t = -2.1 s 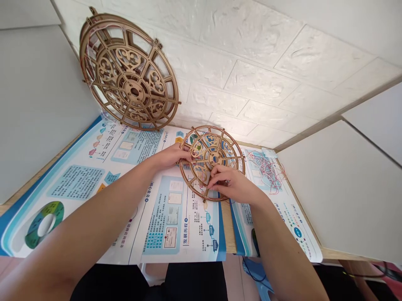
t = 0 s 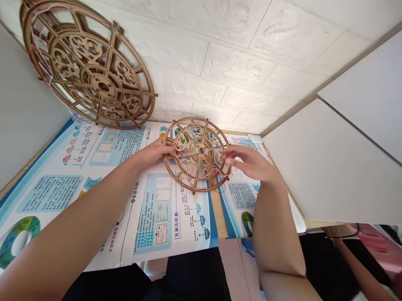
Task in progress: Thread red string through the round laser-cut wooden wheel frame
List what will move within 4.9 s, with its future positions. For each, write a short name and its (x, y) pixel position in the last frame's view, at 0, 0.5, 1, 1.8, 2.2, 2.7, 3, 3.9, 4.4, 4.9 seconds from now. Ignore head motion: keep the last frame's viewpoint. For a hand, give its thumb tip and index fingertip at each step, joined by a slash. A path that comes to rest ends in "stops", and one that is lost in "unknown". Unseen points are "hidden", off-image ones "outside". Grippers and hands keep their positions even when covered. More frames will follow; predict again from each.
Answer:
thin red and white string: (210, 159) (213, 170) (213, 169) (208, 169) (207, 170) (205, 167) (207, 169) stops
right hand: (225, 160)/(219, 154) (226, 181)/(223, 178) (225, 180)/(222, 175) (220, 171)/(218, 170) (217, 173)/(214, 174) (214, 172)/(211, 170) (220, 169)/(219, 172) (228, 170)/(226, 175) (224, 165)/(221, 168) (218, 160)/(217, 163)

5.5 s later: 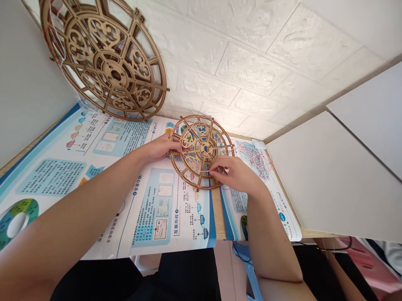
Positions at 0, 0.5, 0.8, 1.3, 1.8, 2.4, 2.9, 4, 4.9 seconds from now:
thin red and white string: (203, 170) (198, 172) (197, 172) (197, 172) (197, 172) (226, 150) (222, 152) (225, 155) (225, 154)
right hand: (210, 172)/(211, 177) (206, 177)/(206, 181) (206, 177)/(205, 180) (206, 176)/(205, 180) (205, 176)/(203, 181) (244, 144)/(242, 146) (236, 149)/(233, 150) (236, 147)/(234, 150) (235, 151)/(232, 150)

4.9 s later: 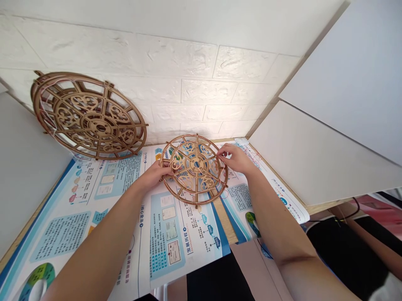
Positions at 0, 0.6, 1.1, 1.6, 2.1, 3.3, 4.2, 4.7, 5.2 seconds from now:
round laser-cut wooden wheel frame: (196, 166) (196, 166) (196, 167) (196, 166) (196, 166) (196, 163) (194, 152) stops
left hand: (176, 174)/(180, 169) (177, 174)/(179, 170) (177, 173)/(179, 170) (177, 173)/(180, 169) (176, 173)/(180, 169) (175, 173)/(178, 167) (181, 161)/(154, 129) unknown
right hand: (219, 156)/(216, 157) (219, 157)/(219, 159) (220, 158)/(219, 161) (218, 156)/(212, 157) (224, 154)/(217, 147) (230, 139)/(230, 143) (219, 143)/(219, 145) stops

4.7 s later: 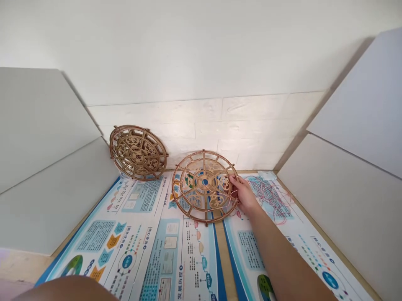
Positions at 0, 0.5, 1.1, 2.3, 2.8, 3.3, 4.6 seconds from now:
round laser-cut wooden wheel frame: (205, 184) (205, 184) (207, 193) (206, 195) (204, 202) (203, 209) (201, 210)
thin red and white string: (220, 192) (222, 194) (226, 206) (225, 202) (223, 211) (222, 216) (221, 217)
right hand: (229, 177)/(229, 178) (228, 177)/(229, 178) (226, 179)/(228, 179) (224, 182)/(226, 182) (220, 185)/(223, 184) (217, 189)/(220, 189) (215, 190)/(218, 191)

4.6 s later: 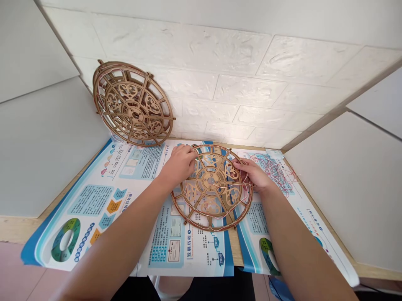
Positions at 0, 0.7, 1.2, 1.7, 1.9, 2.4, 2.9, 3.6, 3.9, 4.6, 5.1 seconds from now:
round laser-cut wooden wheel frame: (212, 183) (219, 166) (218, 166) (217, 166) (218, 166) stops
thin red and white string: (234, 191) (234, 174) (232, 173) stops
left hand: (192, 158)/(199, 160) (192, 157)/(200, 146) (192, 154)/(193, 158) (189, 155)/(192, 151) (190, 155)/(191, 156) (190, 154)/(192, 157) (190, 154)/(193, 153) (190, 154)/(193, 155) (190, 154)/(194, 151) (190, 155)/(192, 145) (189, 155)/(192, 146)
right hand: (232, 164)/(232, 165) (242, 155)/(243, 157) (241, 156)/(242, 155) (240, 156)/(242, 156) (241, 155)/(242, 156) stops

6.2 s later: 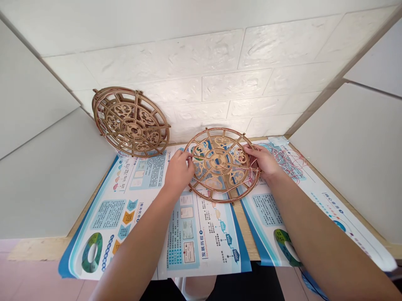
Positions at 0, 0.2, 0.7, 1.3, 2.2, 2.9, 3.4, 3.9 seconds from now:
round laser-cut wooden wheel frame: (220, 163) (221, 164) (221, 163) (220, 163) (221, 163) (225, 152) stops
thin red and white string: (234, 168) (234, 169) (234, 168) (234, 168) (234, 169) (241, 162) stops
left hand: (189, 159)/(194, 158) (186, 162)/(193, 156) (189, 159)/(193, 157) (188, 157)/(194, 158) (189, 159)/(191, 155) (186, 157)/(181, 146) (206, 165)/(201, 155) (204, 164)/(198, 157)
right hand: (240, 149)/(242, 149) (241, 149)/(242, 149) (240, 149)/(242, 150) (240, 150)/(242, 150) (240, 149)/(242, 150) (250, 142)/(251, 144) stops

